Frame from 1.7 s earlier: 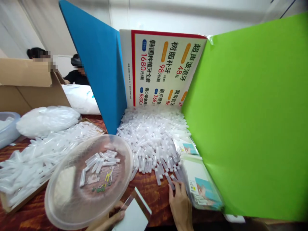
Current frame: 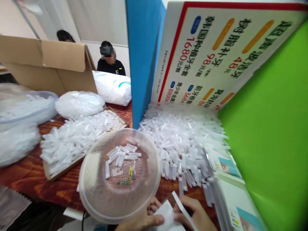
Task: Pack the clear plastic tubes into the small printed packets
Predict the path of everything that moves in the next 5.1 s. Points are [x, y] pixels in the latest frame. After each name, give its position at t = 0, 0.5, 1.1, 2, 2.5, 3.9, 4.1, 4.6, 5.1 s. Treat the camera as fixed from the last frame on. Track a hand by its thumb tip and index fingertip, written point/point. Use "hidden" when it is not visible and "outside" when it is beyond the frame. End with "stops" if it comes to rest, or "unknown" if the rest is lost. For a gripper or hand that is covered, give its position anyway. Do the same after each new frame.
small printed packet: [168, 217] [159, 206] [165, 222] outside hidden hidden hidden hidden hidden
small printed packet: [238, 209] [238, 209] [238, 209] [238, 209] [255, 219] [169, 203] [175, 207] [166, 204] [162, 213]
small printed packet: hidden hidden hidden hidden hidden [178, 204] [186, 209] [239, 209] [239, 212]
clear plastic tube: hidden [117, 164] [182, 188] hidden hidden hidden hidden hidden hidden
left hand: [163, 219]/[162, 212] [148, 198]/[154, 200] outside/[163, 214] [178, 205]/[173, 203] [177, 204]/[173, 205] [167, 204]/[167, 197] [174, 206]/[173, 197] [166, 209]/[163, 201] [158, 222]/[158, 216]
right hand: [175, 210]/[177, 214] [114, 164]/[117, 167] [185, 179]/[186, 176] outside outside outside/[236, 219] outside/[235, 215] [255, 221]/[258, 212] [188, 194]/[184, 190]

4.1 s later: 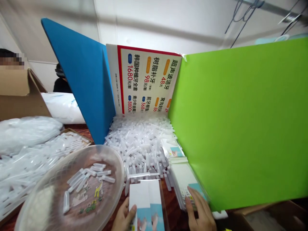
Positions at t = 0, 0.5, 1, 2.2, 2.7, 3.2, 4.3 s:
small printed packet: [140, 207] [133, 208] [129, 218] [131, 222] [116, 225] outside [142, 222]
small printed packet: [154, 205] [186, 183] stops
clear plastic tube: hidden hidden hidden [138, 188] [121, 223] hidden hidden
left hand: [136, 205]/[140, 198] [129, 212]/[132, 208] [121, 230]/[127, 226] outside/[135, 208] unknown
right hand: [182, 200]/[181, 188] [186, 184]/[188, 178] [148, 188]/[147, 187] [139, 191]/[141, 179] [125, 218]/[130, 224] [98, 190]/[95, 192] [160, 190]/[152, 215]

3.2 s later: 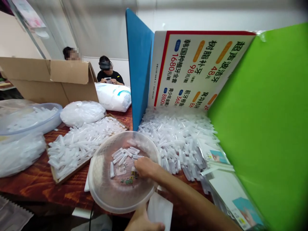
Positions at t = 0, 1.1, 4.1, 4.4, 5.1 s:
small printed packet: [160, 212] [183, 211] hidden hidden hidden
small printed packet: [232, 197] [232, 197] hidden [175, 204] [170, 201]
clear plastic tube: hidden hidden [189, 181] [182, 194] hidden
left hand: [163, 230]/[157, 191] [179, 193]/[180, 208] unknown
right hand: [137, 169]/[135, 170] [206, 190]/[194, 210] [192, 183]/[187, 175] [188, 195]/[185, 197] [196, 176]/[194, 169]

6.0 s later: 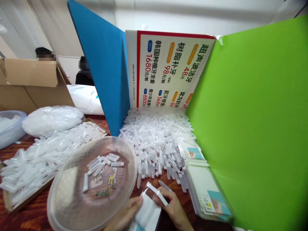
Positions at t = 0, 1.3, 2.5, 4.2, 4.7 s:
small printed packet: [146, 214] [147, 223] [134, 221] hidden hidden
small printed packet: [207, 191] [207, 191] [207, 191] hidden [216, 197]
left hand: [143, 197]/[150, 207] [146, 195]/[153, 205] outside/[139, 209] [156, 213]/[158, 196] [160, 209]/[164, 200]
right hand: [156, 199]/[156, 204] [167, 190]/[155, 198] [119, 165]/[117, 166] unknown

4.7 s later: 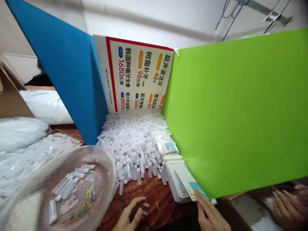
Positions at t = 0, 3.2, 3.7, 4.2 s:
small printed packet: [189, 182] hidden hidden [116, 226]
right hand: [196, 203]/[190, 192] [240, 208]/[232, 197] [88, 180]/[85, 185] [104, 170]/[103, 164]

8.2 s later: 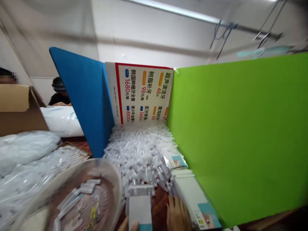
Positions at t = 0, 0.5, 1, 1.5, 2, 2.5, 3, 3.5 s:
clear plastic tube: hidden hidden hidden [147, 210] outside hidden hidden hidden
right hand: [173, 207]/[167, 199] [156, 217]/[154, 215] outside [145, 208]/[146, 196] [111, 225]/outside outside outside/[151, 228] outside/[162, 230]

